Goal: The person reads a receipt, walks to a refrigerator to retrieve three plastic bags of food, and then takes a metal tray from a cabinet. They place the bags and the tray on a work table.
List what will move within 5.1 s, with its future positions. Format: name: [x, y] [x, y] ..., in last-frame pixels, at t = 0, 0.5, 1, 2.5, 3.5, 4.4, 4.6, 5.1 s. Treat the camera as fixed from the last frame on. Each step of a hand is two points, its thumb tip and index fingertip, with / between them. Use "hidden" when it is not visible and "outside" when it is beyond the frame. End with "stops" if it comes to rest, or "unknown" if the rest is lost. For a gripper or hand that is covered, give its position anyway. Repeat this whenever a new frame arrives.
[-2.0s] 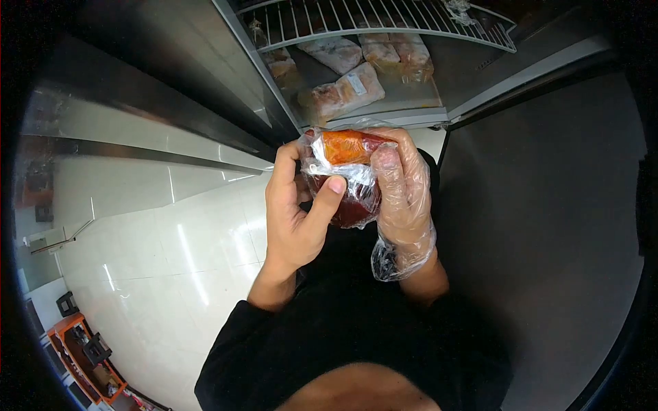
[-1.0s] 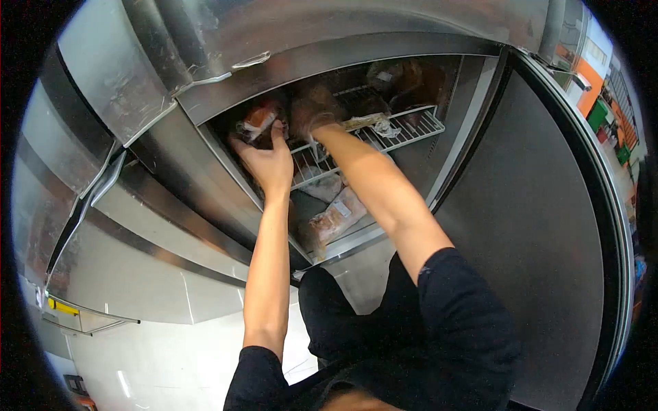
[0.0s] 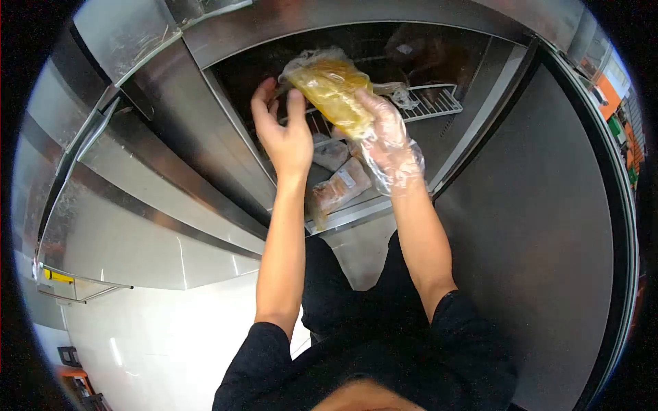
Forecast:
flat bag of yellow sauce: [329, 92] [350, 142] [348, 151] [330, 91] [325, 94] stops
large bag of meat in yellow-brown sauce: hidden hidden hidden [416, 83] [357, 202] [355, 215] [356, 217] [405, 210]
clear plastic wrapper: hidden hidden hidden [402, 82] [376, 163] [412, 171] [416, 173] [450, 163]
left hand: [294, 92]/[268, 78] [330, 132]/[321, 119] [324, 146]/[316, 133] [331, 94]/[319, 73] [341, 229]/[358, 190] [284, 249]/[321, 196] [285, 254]/[321, 197] [336, 237]/[384, 180]
right hand: [361, 90]/[346, 84] [416, 133]/[375, 124] [385, 157]/[381, 138] [458, 58]/[451, 51] [362, 292]/[389, 213] [355, 288]/[370, 268] [357, 291]/[373, 270] [400, 289]/[422, 262]

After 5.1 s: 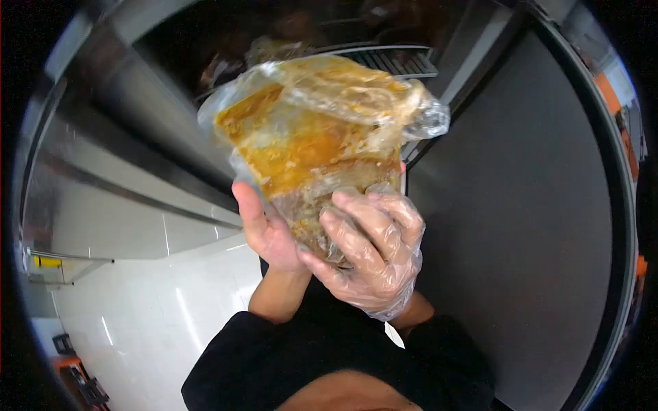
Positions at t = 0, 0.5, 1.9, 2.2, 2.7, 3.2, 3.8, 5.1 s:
clear plastic wrapper: [375, 103] [564, 113] outside outside hidden outside hidden hidden
stainless steel refrigerator door: [519, 211] [427, 231] [342, 136] stops
right hand: [314, 253]/[330, 218] [463, 389]/[526, 371] unknown

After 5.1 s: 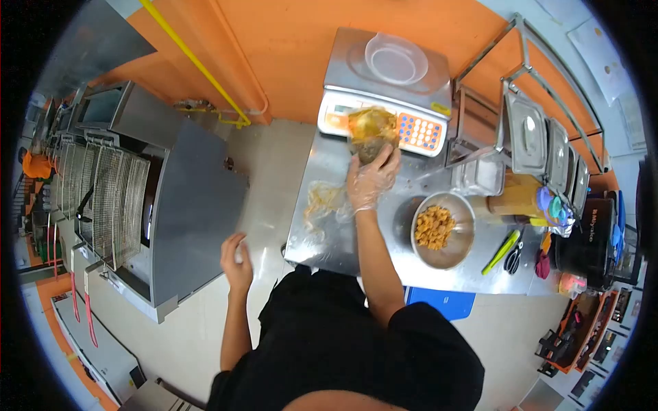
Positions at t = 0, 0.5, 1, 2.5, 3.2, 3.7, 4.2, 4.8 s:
large bag of meat in yellow-brown sauce: [372, 134] [219, 239] hidden hidden hidden hidden hidden hidden
left hand: [246, 246]/[245, 239] [253, 375]/[256, 375] [153, 323]/[156, 320] [59, 262]/[60, 262] [49, 234]/[51, 236] [46, 226]/[48, 228] [41, 221]/[42, 220] [42, 210]/[43, 210]
right hand: [357, 158]/[393, 145] [178, 323]/[178, 322] [254, 307]/[255, 300] [72, 242]/[73, 241] [52, 208]/[53, 207] [40, 204]/[41, 203] [40, 202]/[41, 201] [41, 195]/[41, 194]

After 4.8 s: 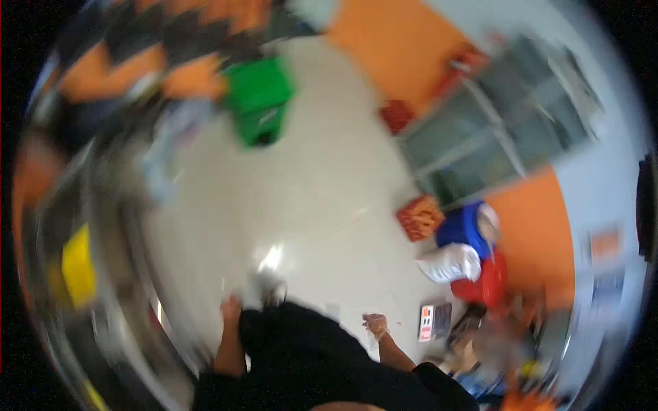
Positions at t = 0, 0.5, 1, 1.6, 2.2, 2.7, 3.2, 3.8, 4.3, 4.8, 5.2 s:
textured glass cabinet door: [550, 134] [550, 134] [547, 137] [564, 202] [555, 189] stops
textured glass cabinet door: [512, 77] [512, 77] [512, 77] [516, 72] [483, 58] [460, 48] [436, 35] [436, 35] [436, 35] [436, 35] [426, 38]
left hand: [239, 298]/[237, 297] [293, 175]/[288, 174] [454, 88]/[454, 92] [530, 110]/[533, 102] [515, 97]/[515, 86] [498, 80]/[493, 72] [443, 102]/[445, 105] [453, 128]/[453, 130] [436, 130]/[435, 132] [434, 127]/[429, 131] [421, 124]/[413, 129]
right hand: [363, 316]/[363, 314] [479, 128]/[478, 130] [535, 98]/[539, 104] [563, 176]/[563, 184] [523, 119]/[525, 119] [511, 113]/[511, 113] [561, 127]/[563, 126] [571, 135]/[572, 134] [573, 136]/[574, 136] [538, 117]/[540, 118] [510, 115]/[509, 115]

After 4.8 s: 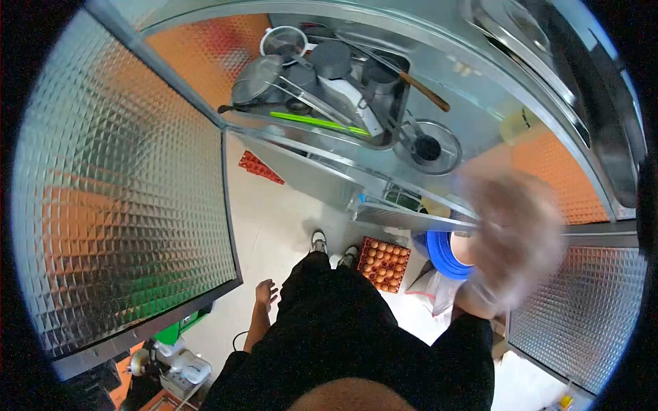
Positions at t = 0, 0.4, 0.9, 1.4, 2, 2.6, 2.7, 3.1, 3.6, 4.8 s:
textured glass cabinet door: [129, 195] [126, 202] [126, 195] [289, 156] hidden hidden hidden hidden hidden hidden
left hand: [270, 281]/[272, 279] [258, 280]/[261, 281] [244, 255]/[223, 237] [339, 246]/[337, 234] [454, 381]/[451, 380] [513, 401]/[510, 398] [517, 399]/[515, 395] [548, 387]/[547, 384] [571, 373]/[570, 371] [593, 344]/[592, 344]
right hand: [496, 198]/[508, 178] [385, 103]/[387, 98] [421, 123]/[423, 109] [390, 399]/[393, 397] outside outside outside [528, 403]/[526, 403] [549, 392]/[548, 392] [605, 343]/[604, 343]

